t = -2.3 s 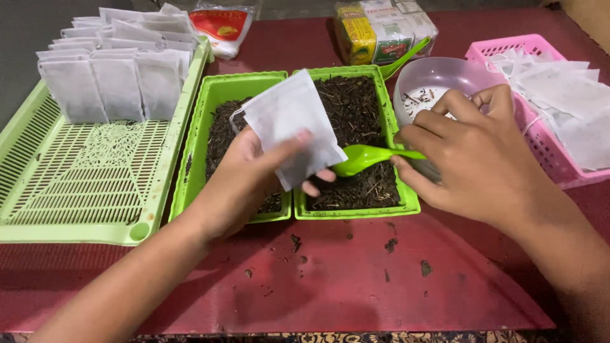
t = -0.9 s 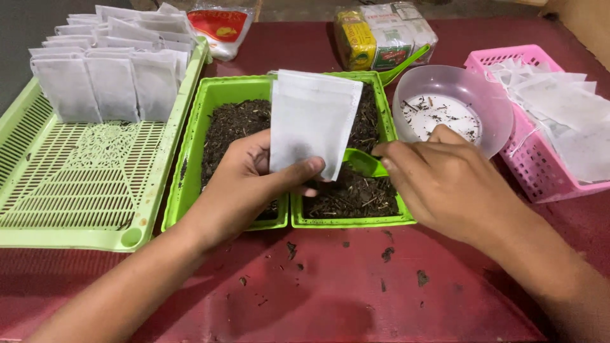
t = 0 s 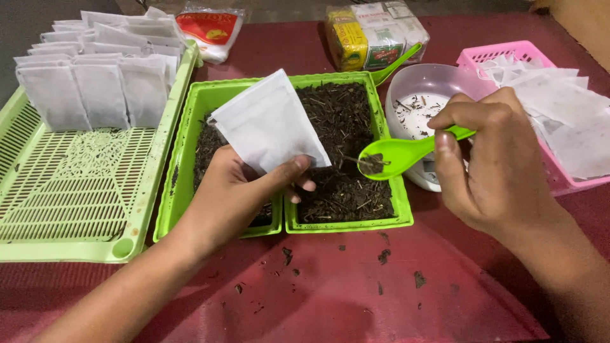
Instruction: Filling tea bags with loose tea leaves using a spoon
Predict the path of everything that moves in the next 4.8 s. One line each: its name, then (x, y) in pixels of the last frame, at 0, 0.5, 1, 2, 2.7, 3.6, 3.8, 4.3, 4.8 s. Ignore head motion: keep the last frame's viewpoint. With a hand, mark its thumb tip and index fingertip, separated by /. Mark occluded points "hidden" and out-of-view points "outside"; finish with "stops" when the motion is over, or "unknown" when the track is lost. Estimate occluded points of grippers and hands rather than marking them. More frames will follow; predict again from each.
white tea bag: (271, 127) (278, 133) (304, 133) (365, 109) (451, 81) (439, 94) stops
green plastic spoon: (410, 152) (389, 171) (373, 189) (391, 178) stops
left hand: (304, 163)/(310, 165) (308, 174)/(308, 176) (312, 177)/(315, 164) (366, 143)/(356, 143) (437, 101)/(421, 89) (369, 233)/(358, 165) (369, 238)/(357, 178) (371, 246)/(365, 181) (364, 249)/(366, 192)
right hand: (441, 137)/(436, 121) (408, 166)/(390, 187) (375, 170)/(367, 152) (424, 152)/(410, 124) (483, 98)/(476, 93) (493, 97)/(503, 83) (484, 135)/(488, 122) (446, 174)/(460, 175) (421, 174)/(406, 160)

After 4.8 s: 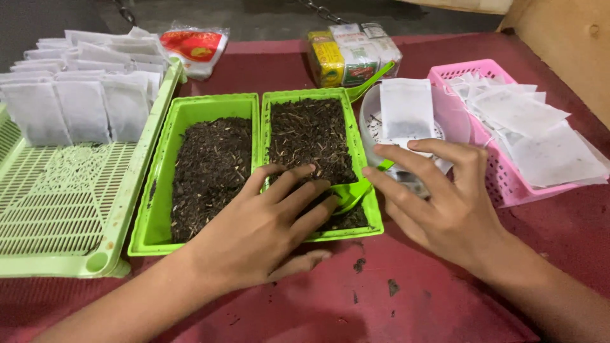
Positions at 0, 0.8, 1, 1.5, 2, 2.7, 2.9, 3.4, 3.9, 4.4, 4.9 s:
green plastic spoon: (358, 190) (358, 192) (355, 194) (355, 189) (350, 178) (348, 179) (348, 179) (345, 180) (345, 184) stops
left hand: (332, 256)/(335, 202) (329, 258)/(330, 199) (330, 252)/(329, 192) (330, 247)/(329, 183) (328, 248)/(327, 186) (327, 240)/(308, 194) (327, 239)/(305, 197) (286, 213)/(285, 199) (285, 206)/(284, 202) (300, 200)/(299, 199) (309, 202)/(300, 204)
right hand: (386, 183)/(369, 170) (381, 186)/(370, 177) (379, 194)/(373, 180) (377, 194)/(370, 175) (381, 189)/(368, 175) (378, 192)/(367, 176) (379, 191)/(368, 175) (378, 192)/(369, 173) (380, 193)/(371, 174) (373, 248)/(353, 223) (352, 251)/(333, 216)

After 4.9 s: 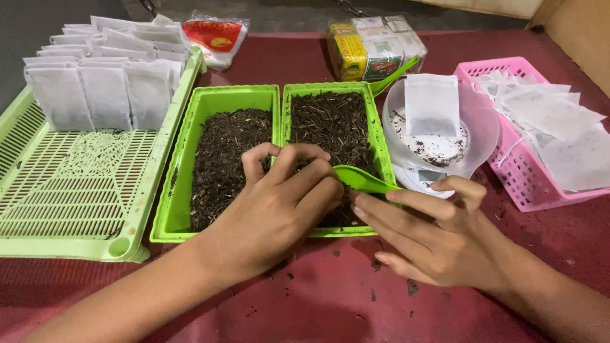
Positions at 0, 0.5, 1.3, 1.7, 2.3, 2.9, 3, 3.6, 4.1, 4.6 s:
left hand: (336, 195)/(326, 198) (337, 198)/(334, 195) (342, 200)/(332, 206) (346, 202)/(334, 202) (345, 209)/(350, 212) (345, 212)/(348, 214) (348, 214)/(349, 216) (350, 218)/(343, 220) (348, 212)/(343, 213) (349, 213)/(337, 219)
right hand: (374, 248)/(356, 211) (379, 248)/(360, 208) (382, 241)/(365, 225) (359, 236)/(363, 212) (380, 218)/(372, 207) (391, 217)/(365, 214) (392, 217)/(364, 215) (387, 215)/(367, 216) (374, 214)/(373, 219) (368, 215)/(364, 214)

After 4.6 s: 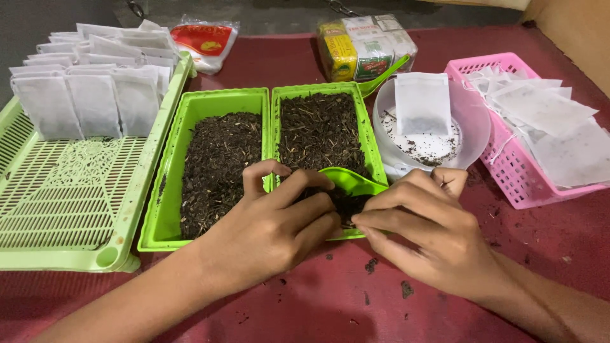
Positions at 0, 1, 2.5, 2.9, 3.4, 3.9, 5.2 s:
left hand: (336, 218)/(325, 224) (336, 213)/(324, 221) (348, 223)/(347, 226) (340, 212)/(352, 213) (327, 192)/(330, 174) (348, 230)/(333, 203) (346, 236)/(328, 204)
right hand: (357, 220)/(352, 219) (350, 230)/(350, 223) (377, 220)/(361, 228) (359, 260)/(336, 271) (382, 191)/(363, 191) (392, 186)/(403, 202) (344, 330)/(359, 316)

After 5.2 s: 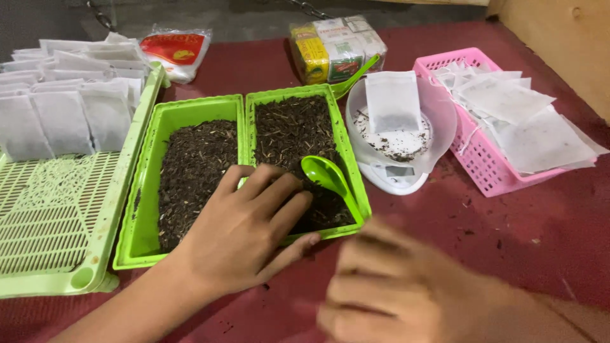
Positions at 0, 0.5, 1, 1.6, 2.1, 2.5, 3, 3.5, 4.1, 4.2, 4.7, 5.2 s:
green plastic spoon: (338, 186) (338, 186) (338, 186) (333, 182) (324, 152) (323, 150) (322, 165) (307, 169) (295, 185) (294, 182) (297, 184) (298, 188)
left hand: (321, 237)/(303, 207) (320, 234)/(304, 201) (320, 234)/(302, 202) (317, 222)/(285, 181) (313, 223)/(292, 171) (312, 224)/(294, 167) (282, 190)/(276, 157) (245, 185)/(255, 150) (238, 178)/(251, 139) (237, 178)/(252, 139) (241, 182)/(254, 141) (244, 182)/(255, 143)

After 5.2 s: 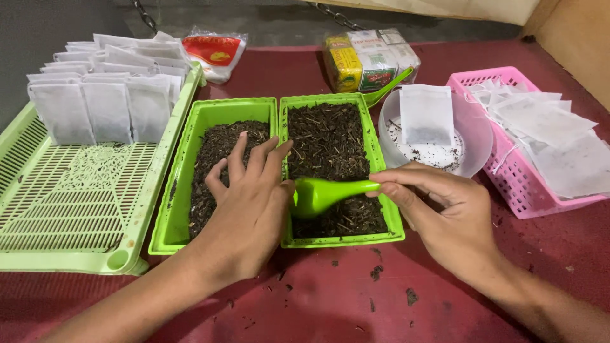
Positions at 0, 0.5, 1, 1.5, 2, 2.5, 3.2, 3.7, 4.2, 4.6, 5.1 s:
green plastic spoon: (332, 192) (330, 186) (328, 191) (329, 199) (331, 188) (327, 193) (330, 187) (345, 195) (345, 186) (357, 204) (380, 205)
left hand: (281, 182)/(292, 145) (285, 183)/(295, 150) (286, 181)/(295, 150) (284, 181)/(295, 149) (286, 183)/(294, 148) (287, 183)/(295, 149) (285, 182)/(294, 149) (285, 184)/(295, 150) (286, 184)/(300, 148) (290, 184)/(304, 147) (290, 185)/(306, 149)
right hand: (385, 186)/(373, 176) (383, 186)/(371, 176) (379, 190)/(369, 180) (381, 192)/(370, 181) (387, 186)/(377, 172) (379, 189)/(371, 173) (377, 197)/(364, 180) (395, 178)/(381, 176) (397, 176)/(384, 170) (410, 177)/(393, 178) (443, 173)/(424, 175)

